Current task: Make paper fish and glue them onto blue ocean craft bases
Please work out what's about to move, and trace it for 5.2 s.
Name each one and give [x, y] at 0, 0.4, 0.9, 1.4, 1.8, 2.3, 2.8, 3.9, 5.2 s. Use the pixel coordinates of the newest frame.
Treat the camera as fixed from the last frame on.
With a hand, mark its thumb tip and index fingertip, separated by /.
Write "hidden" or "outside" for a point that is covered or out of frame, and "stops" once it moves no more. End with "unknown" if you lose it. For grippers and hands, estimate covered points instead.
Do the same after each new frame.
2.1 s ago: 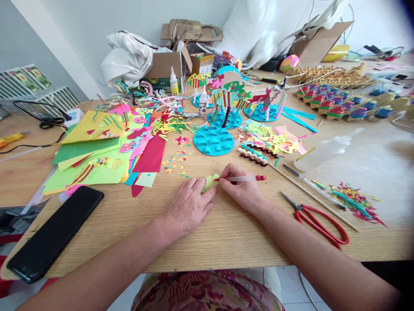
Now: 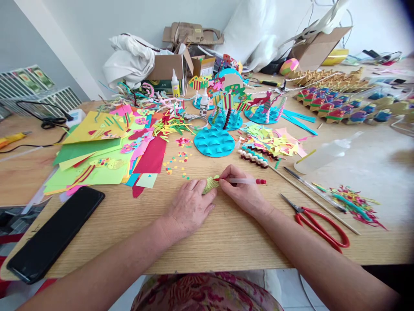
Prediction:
red pen with clear barrel: [240, 181] [240, 180] [240, 180] [240, 180] [240, 180] [240, 180] [248, 178] [254, 182] [267, 196]
left hand: [211, 204]/[215, 193] [211, 204]/[215, 193] [211, 204]/[215, 193] [211, 204]/[215, 192] [211, 204]/[215, 192] [211, 204]/[215, 193] [212, 204]/[216, 192] [202, 187]/[205, 189] [210, 215]/[212, 214]
right hand: [222, 181]/[223, 182] [222, 180]/[223, 181] [222, 181]/[223, 182] [222, 181]/[223, 182] [222, 180]/[223, 182] [222, 180]/[224, 182] [227, 175]/[229, 176] [242, 177]/[233, 176] unknown

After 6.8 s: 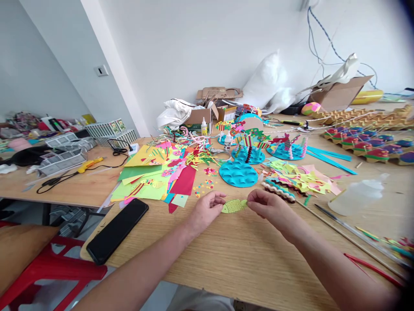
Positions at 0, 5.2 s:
light green paper fish with drawn scales: [234, 206] [184, 178]
left hand: [223, 208]/[227, 198] [165, 144]/[163, 143]

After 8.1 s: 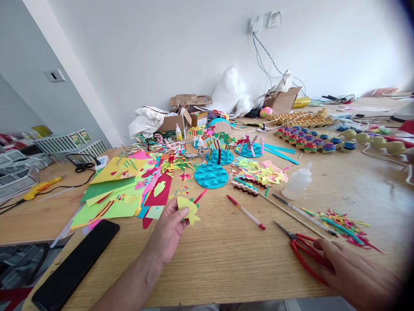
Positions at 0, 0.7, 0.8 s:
yellow paper fish with colored strips: [188, 208] [218, 214] [219, 214]
left hand: [191, 209]/[190, 205] [223, 215]/[221, 212] [223, 215]/[220, 213]

